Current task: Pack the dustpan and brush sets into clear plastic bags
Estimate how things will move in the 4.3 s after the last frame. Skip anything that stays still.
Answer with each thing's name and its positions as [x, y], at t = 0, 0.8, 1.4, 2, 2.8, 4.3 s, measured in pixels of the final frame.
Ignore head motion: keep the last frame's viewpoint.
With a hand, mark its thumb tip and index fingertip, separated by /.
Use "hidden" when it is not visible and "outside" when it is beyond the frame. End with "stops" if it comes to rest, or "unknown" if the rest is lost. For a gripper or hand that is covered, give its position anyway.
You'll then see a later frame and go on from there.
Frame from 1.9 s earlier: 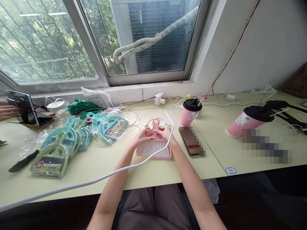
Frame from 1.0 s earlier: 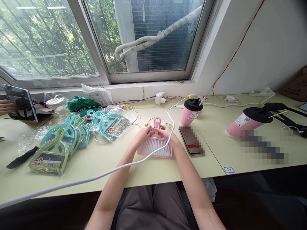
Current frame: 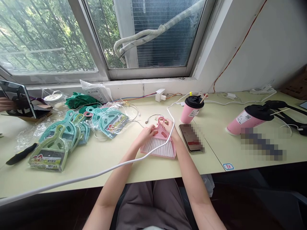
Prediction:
pink dustpan and brush set: [160, 139] [145, 128] [145, 125] [150, 126] [150, 126] [150, 118]
colorful paper label card: hidden [166, 125] [163, 124] [150, 132] [151, 134] [155, 124]
left hand: [156, 131]/[155, 132] [142, 126]/[141, 121] [141, 124]/[139, 118] [146, 125]/[146, 117] [149, 129]/[148, 117] [149, 123]/[141, 113]
right hand: [159, 121]/[159, 120] [167, 126]/[168, 122] [166, 130]/[167, 125] [155, 129]/[152, 127] [156, 128]/[156, 125] [154, 123]/[155, 121]

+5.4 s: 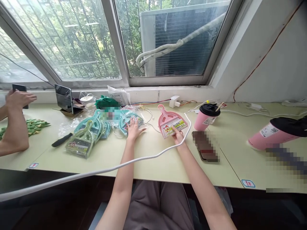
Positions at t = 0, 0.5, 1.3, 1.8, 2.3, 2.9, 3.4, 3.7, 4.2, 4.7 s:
pink dustpan and brush set: [170, 122] [171, 123] [172, 123] [172, 122] [172, 121] [174, 134] [169, 138] [169, 132] stops
colorful paper label card: [174, 128] [175, 128] [176, 128] [176, 128] [177, 126] [180, 139] [175, 143] [175, 137] stops
clear plastic bag: [138, 126] [139, 125] [140, 130] [147, 132] [152, 128] [152, 126] [150, 125] stops
left hand: [146, 129]/[141, 119] [136, 120]/[138, 116] [134, 118]/[130, 115] [135, 121]/[134, 115] [162, 137]/[166, 135] [154, 131]/[156, 127] [149, 127]/[151, 128] [152, 127]/[155, 127] [156, 129]/[158, 131] [154, 132]/[151, 125]
right hand: [172, 127]/[174, 125] [172, 127]/[175, 125] [173, 127]/[175, 125] [173, 127]/[176, 125] [174, 126]/[176, 123] [179, 136]/[181, 132] [173, 140]/[174, 136] [173, 136]/[174, 133] stops

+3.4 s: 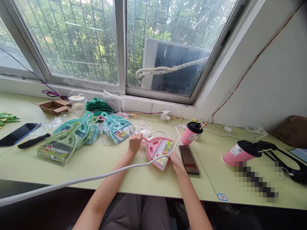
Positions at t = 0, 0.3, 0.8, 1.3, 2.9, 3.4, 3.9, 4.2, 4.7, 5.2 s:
pink dustpan and brush set: [159, 150] [159, 144] [159, 145] [160, 143] [159, 147] [158, 144] [160, 143] [159, 141] [154, 141] [158, 140]
colorful paper label card: [165, 155] [165, 150] [164, 150] [164, 149] [166, 150] [166, 146] [167, 146] [164, 147] [162, 147] [166, 146]
clear plastic bag: [141, 135] [140, 134] [142, 137] [142, 136] [147, 144] [146, 144] [149, 142] [150, 137] [149, 138] [154, 141]
left hand: [141, 137]/[142, 139] [144, 137]/[147, 138] [148, 140]/[150, 142] [147, 143]/[145, 135] [161, 155]/[164, 150] [159, 147]/[159, 145] [165, 152]/[163, 155] [158, 141]/[158, 134] [141, 122]/[153, 122] [150, 128]/[159, 129]
right hand: [162, 152]/[163, 148] [163, 149]/[164, 146] [161, 149]/[162, 146] [163, 148]/[163, 146] [163, 149]/[163, 146] [162, 149]/[163, 145] [162, 148]/[164, 145] [161, 146]/[163, 143] [160, 147]/[160, 142] [164, 145]/[165, 142]

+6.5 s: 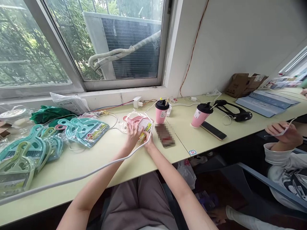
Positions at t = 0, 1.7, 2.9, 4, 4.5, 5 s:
left hand: [140, 132]/[143, 127] [147, 131]/[153, 124] [142, 130]/[146, 127] [119, 121]/[131, 116] [131, 121]/[140, 119] [129, 122]/[139, 120]
right hand: [143, 131]/[145, 127] [145, 129]/[145, 125] [145, 129]/[146, 127] [144, 128]/[145, 127] [148, 129]/[152, 126] [148, 129]/[151, 124]

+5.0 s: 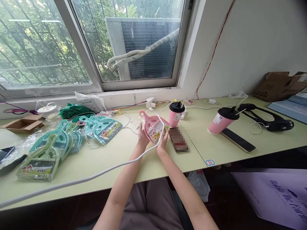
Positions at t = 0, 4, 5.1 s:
pink dustpan and brush set: [154, 128] [156, 124] [141, 132]
colorful paper label card: [157, 134] hidden [147, 133]
clear plastic bag: [152, 128] [155, 126] [141, 132]
left hand: [142, 123]/[152, 122] [157, 147]/[156, 150] [130, 126]/[133, 124]
right hand: [161, 131]/[164, 127] [157, 127]/[160, 124] [144, 132]/[148, 123]

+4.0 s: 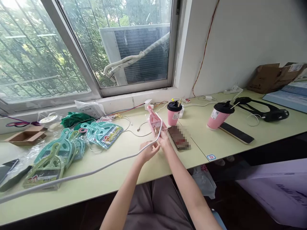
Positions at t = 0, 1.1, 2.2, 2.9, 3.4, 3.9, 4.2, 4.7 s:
pink dustpan and brush set: [156, 125] [142, 134] [143, 134] [140, 132] [142, 131] [146, 136] [142, 148] [141, 143]
colorful paper label card: hidden [149, 135] [149, 135] [147, 132] [149, 131] [151, 132] [144, 141] [142, 136]
clear plastic bag: [155, 128] [143, 135] [143, 135] [141, 133] [142, 133] [146, 137] [143, 149] [141, 144]
left hand: [159, 147]/[158, 150] [131, 130]/[134, 128] [132, 130]/[133, 127] [129, 130]/[130, 127] [136, 130]/[140, 129] [111, 129]/[120, 122] [137, 137]/[139, 132] [134, 135]/[132, 133]
right hand: [157, 128]/[160, 125] [146, 134]/[149, 125] unknown

